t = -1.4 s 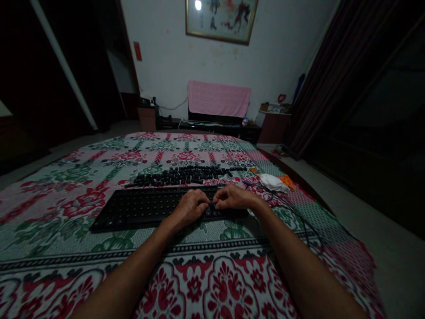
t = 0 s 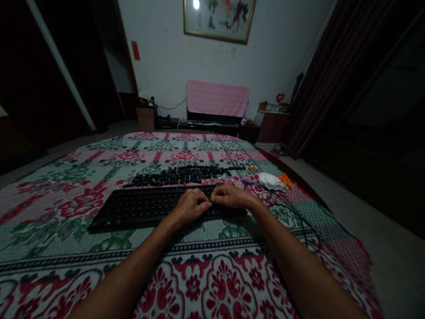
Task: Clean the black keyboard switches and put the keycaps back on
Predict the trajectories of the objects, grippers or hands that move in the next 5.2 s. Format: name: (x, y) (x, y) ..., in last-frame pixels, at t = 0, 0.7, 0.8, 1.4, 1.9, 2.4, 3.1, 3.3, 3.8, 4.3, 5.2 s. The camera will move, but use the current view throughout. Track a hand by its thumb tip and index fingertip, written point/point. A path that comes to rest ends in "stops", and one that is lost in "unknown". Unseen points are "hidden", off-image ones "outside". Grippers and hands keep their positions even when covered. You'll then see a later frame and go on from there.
left hand: (210, 204)/(208, 205) (204, 196)/(205, 200) (204, 196)/(204, 200) (206, 200)/(208, 203) (208, 207)/(210, 204) (208, 207)/(209, 205) (208, 207)/(209, 205) (208, 207)/(209, 205) (207, 207)/(209, 206) stops
right hand: (213, 200)/(213, 205) (211, 200)/(207, 196) (210, 199)/(207, 195) (216, 209)/(214, 207) (215, 209)/(213, 205) (216, 206)/(212, 206) (215, 206)/(213, 206) (215, 206)/(213, 206) (216, 207)/(212, 207) (215, 204)/(212, 207) (215, 202)/(215, 206)

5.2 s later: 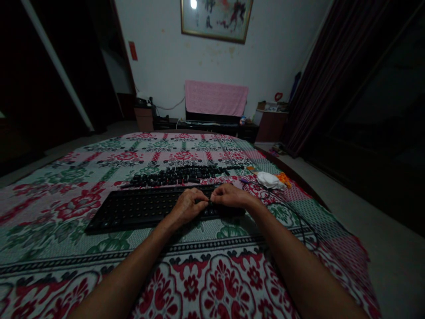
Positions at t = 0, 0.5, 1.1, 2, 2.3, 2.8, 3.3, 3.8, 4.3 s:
black keycap: (210, 200) (210, 196) (206, 194) (204, 191) (201, 190) (203, 196) (208, 201) stops
left hand: (206, 203)/(208, 202) (207, 199)/(207, 200) (204, 198)/(206, 201) (203, 193)/(202, 193) (200, 192)/(200, 195) (201, 197)/(201, 201) (201, 202)/(206, 201) (208, 206)/(208, 203) (207, 206)/(208, 204)
right hand: (212, 201)/(214, 206) (211, 196)/(212, 200) (209, 198)/(206, 196) (206, 194)/(206, 190) (206, 194)/(200, 189) (208, 199)/(202, 199) (214, 206)/(210, 205) stops

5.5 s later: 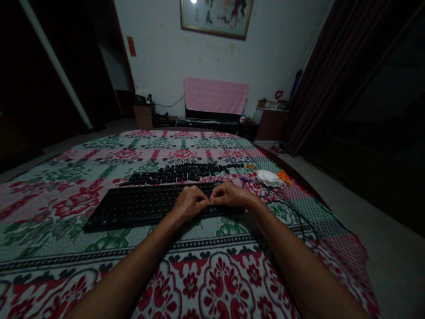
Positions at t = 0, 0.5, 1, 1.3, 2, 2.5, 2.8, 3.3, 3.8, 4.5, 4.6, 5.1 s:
black keycap: (209, 200) (210, 200) (209, 201) (209, 201) (210, 203) (210, 202) (210, 202) (209, 198) (207, 192) (205, 189) (204, 190) (201, 190)
left hand: (207, 203)/(207, 202) (207, 202)/(208, 203) (207, 202)/(208, 202) (207, 202)/(207, 203) (206, 205)/(207, 203) (206, 205)/(207, 202) (207, 205)/(208, 202) (205, 201)/(207, 200) (204, 195)/(206, 196) (203, 192)/(203, 195) stops
right hand: (212, 204)/(212, 204) (213, 204)/(213, 205) (213, 205)/(213, 205) (214, 204)/(212, 205) (215, 205)/(211, 204) (217, 206)/(211, 204) (216, 203)/(212, 203) (214, 200)/(212, 200) (211, 200)/(207, 193) (210, 195)/(205, 190) (209, 195)/(205, 190) (206, 195)/(201, 190)

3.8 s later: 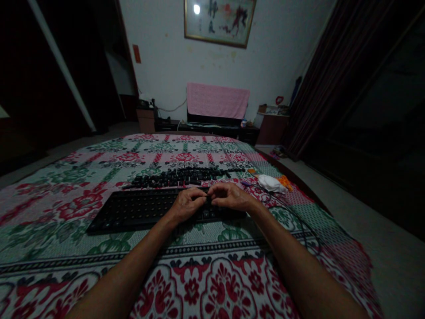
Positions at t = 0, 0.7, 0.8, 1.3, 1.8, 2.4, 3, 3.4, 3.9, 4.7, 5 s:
black keycap: (209, 197) (207, 194) (206, 194) (203, 194) (204, 194) (216, 195) (211, 208) stops
left hand: (205, 199)/(207, 201) (205, 196)/(204, 199) (205, 196)/(204, 199) (202, 195)/(204, 200) (204, 197)/(204, 202) (198, 195)/(201, 196) (199, 199)/(201, 201) (199, 199)/(201, 201) (200, 202)/(202, 203) stops
right hand: (213, 204)/(209, 197) (212, 199)/(207, 194) (211, 199)/(207, 195) (208, 199)/(203, 194) (209, 198)/(204, 194) (218, 198)/(214, 195) (215, 209)/(211, 206) stops

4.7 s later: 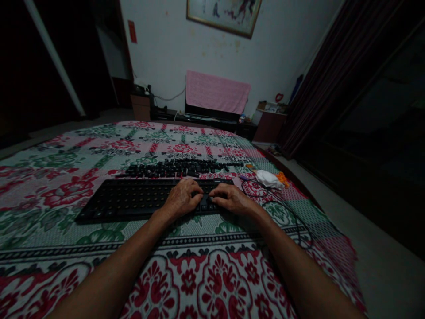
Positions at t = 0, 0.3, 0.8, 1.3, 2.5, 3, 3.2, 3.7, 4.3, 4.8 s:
left hand: (200, 195)/(202, 194) (200, 196)/(202, 196) (207, 202)/(206, 200) (206, 199)/(207, 200) (206, 196)/(206, 199) (206, 196)/(206, 198) (206, 196)/(206, 198) (206, 196)/(206, 198) (206, 197)/(205, 200) (199, 194)/(201, 194)

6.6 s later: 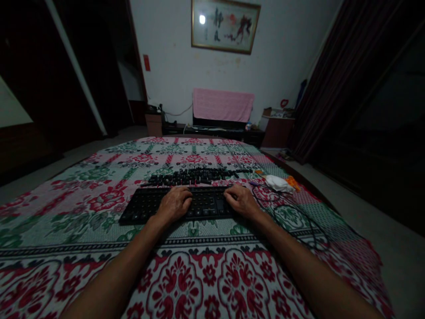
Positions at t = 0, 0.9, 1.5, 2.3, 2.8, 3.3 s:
black keycap: hidden (209, 182) (209, 180) (212, 204) stops
left hand: (191, 199)/(193, 198) (183, 194)/(186, 192) (184, 194)/(187, 192) (196, 200)/(198, 196) (204, 207)/(205, 204) (203, 207)/(204, 205)
right hand: (228, 194)/(225, 195) (209, 184)/(208, 182) (210, 180)/(210, 179) (215, 207)/(212, 206) (216, 208)/(211, 206) (218, 208)/(212, 207)

